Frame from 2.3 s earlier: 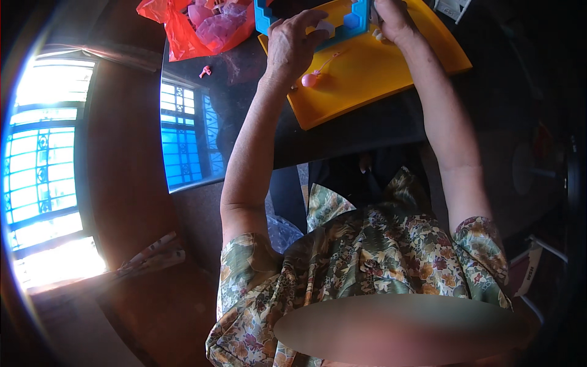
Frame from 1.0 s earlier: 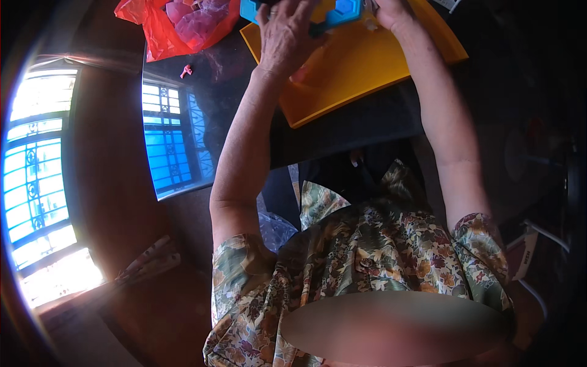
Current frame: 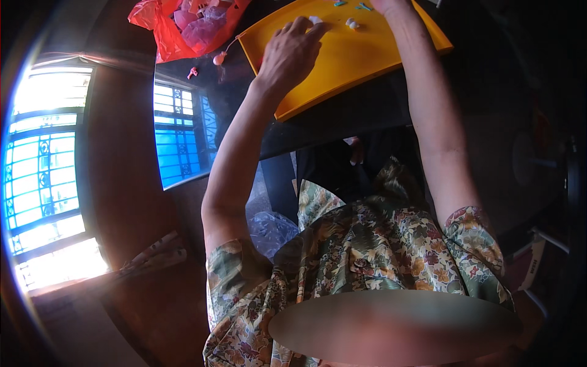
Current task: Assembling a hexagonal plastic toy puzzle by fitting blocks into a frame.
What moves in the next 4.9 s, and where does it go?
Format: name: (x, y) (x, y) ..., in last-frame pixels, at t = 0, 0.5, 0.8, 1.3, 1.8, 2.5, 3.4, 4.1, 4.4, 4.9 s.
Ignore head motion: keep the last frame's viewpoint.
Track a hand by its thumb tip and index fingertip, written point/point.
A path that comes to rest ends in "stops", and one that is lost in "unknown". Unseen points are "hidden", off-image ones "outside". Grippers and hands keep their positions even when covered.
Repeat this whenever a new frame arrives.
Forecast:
blue hexagonal puzzle frame: (303, 1) outside (321, 16) (316, 42) (316, 54) (317, 57) (320, 54) (316, 56) (316, 56) (316, 61)
white hexagonal block: (316, 20) hidden hidden hidden (335, 69) (333, 78) (316, 72) (333, 64) (349, 56) (354, 50)
left hand: (317, 42)/(324, 32) (314, 20)/(305, 11) (305, 92)/(306, 79) (324, 46)/(318, 37) (338, 67)/(326, 59) (342, 89)/(333, 73) (312, 72)/(310, 60) (335, 64)/(327, 55) (349, 51)/(341, 43) (347, 45)/(344, 42)
right hand: outside outside outside (349, 13)/(358, 6) (362, 27)/(372, 25) (362, 30)/(369, 23) (361, 25)/(368, 26) (366, 31)/(366, 32) stops

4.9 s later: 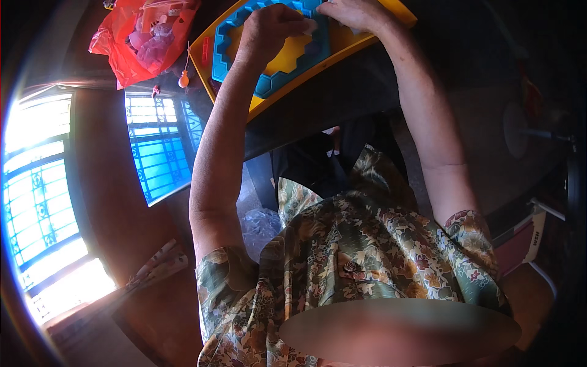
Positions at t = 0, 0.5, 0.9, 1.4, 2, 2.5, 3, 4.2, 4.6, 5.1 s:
blue hexagonal puzzle frame: (271, 46) (278, 45) (277, 34) (275, 28) (266, 41) (259, 45) (244, 46) (236, 55) (236, 55) (232, 60)
white hexagonal block: (309, 27) (319, 28) (314, 20) (314, 20) (314, 20) (300, 30) (276, 44) (271, 45) (269, 48) (267, 50)
blue hexagonal block: hidden hidden hidden (326, 30) hidden hidden hidden (262, 69) (258, 69) (245, 66)
yellow plastic tray: (299, 41) (299, 41) (299, 41) (299, 41) (299, 41) (297, 44) (280, 47) (280, 52) stops
bunch of white plastic blocks: (356, 29) (353, 23) (351, 17) (348, 19) (345, 22) (344, 29) (308, 13) (299, 38) (296, 42) (300, 45)
left hand: (302, 22)/(300, 20) (322, 22)/(314, 23) (282, 17)/(281, 11) (243, 100)/(241, 98) (317, 44)/(295, 32) (295, 44)/(284, 33) (289, 62)/(270, 38) (283, 75)/(265, 59) (273, 77)/(258, 57) (247, 59)/(247, 55)
right hand: (321, 7)/(322, 7) (327, 1)/(331, 2) outside/(322, 1) outside (310, 5)/(324, 8) (309, 11)/(325, 19) (299, 4)/outside (292, 45)/(275, 36) (289, 46)/(274, 42) (297, 46)/(271, 45)

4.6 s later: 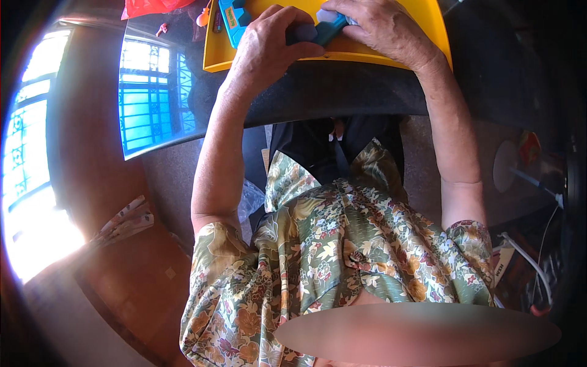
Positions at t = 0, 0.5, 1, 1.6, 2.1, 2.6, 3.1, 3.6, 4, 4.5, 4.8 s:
blue hexagonal puzzle frame: (284, 11) (281, 13) (288, 15) (288, 16) (288, 13) (287, 18) (290, 6) (298, 9) (292, 14) (295, 15) (297, 14)
white hexagonal block: (327, 16) (324, 17) (328, 18) (328, 18) (328, 18) (328, 18) (328, 18) (328, 18) (330, 17) (336, 17) (339, 17)
left hand: (314, 45)/(306, 21) (302, 18)/(299, 14) (317, 30)/(304, 24) (296, 37)/(292, 26) (291, 29)/(296, 24) (302, 37)/(296, 31) (233, 26)/(215, 19) (293, 13)/outside (324, 20)/(328, 8) (336, 16)/(330, 7) (340, 14)/(334, 9)
right hand: (343, 22)/(330, 12) (350, 25)/(324, 14) (342, 19)/(326, 9) (320, 17)/(326, 17) (320, 18)/(323, 14) (334, 18)/(327, 11) outside outside outside outside outside

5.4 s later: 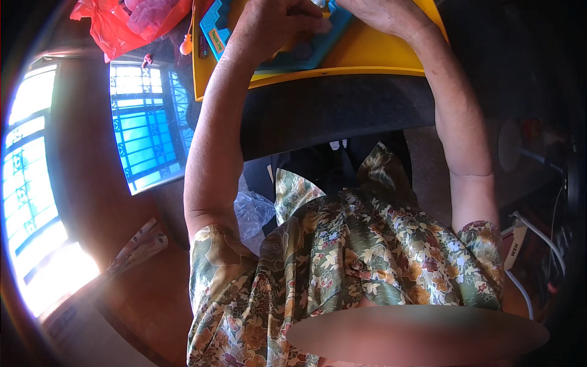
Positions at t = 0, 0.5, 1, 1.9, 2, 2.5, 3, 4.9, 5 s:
blue hexagonal puzzle frame: (277, 24) (277, 17) (274, 16) (270, 12) (272, 11) (272, 14) (273, 18) stops
left hand: (321, 16)/(316, 17) (303, 10)/(304, 10) (223, 33)/(207, 31) (290, 21)/(300, 4) (303, 25)/(310, 7) (307, 20)/(298, 8) (310, 16)/(303, 12) (243, 111)/(232, 94) (237, 109)/(230, 96)

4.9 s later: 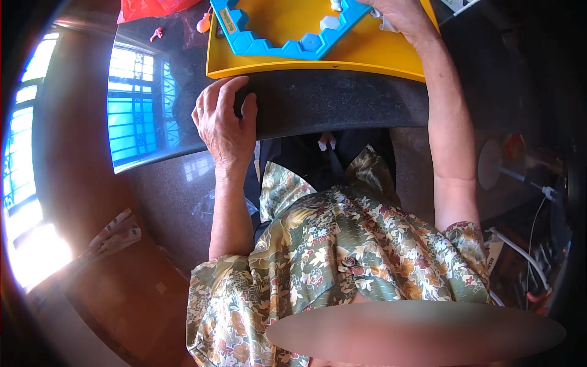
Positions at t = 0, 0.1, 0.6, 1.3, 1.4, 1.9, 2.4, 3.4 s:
blue hexagonal puzzle frame: (288, 15) (290, 13) (293, 11) (293, 15) (294, 16) (302, 13) stops
white hexagonal block: (329, 23) (329, 23) (332, 22) (333, 23) (334, 24) (345, 13) stops
left hand: (248, 97)/(241, 78) (245, 92)/(242, 78) (323, 20)/(319, 9) (330, 20)/(326, 17) (333, 21)/(333, 15) (352, 7)/(338, 5) (343, 8)/outside (344, 24)/(344, 10)
right hand: outside outside outside (359, 4)/outside (358, 7)/outside (373, 17)/outside (370, 19)/(362, 2) (370, 18)/(363, 4)

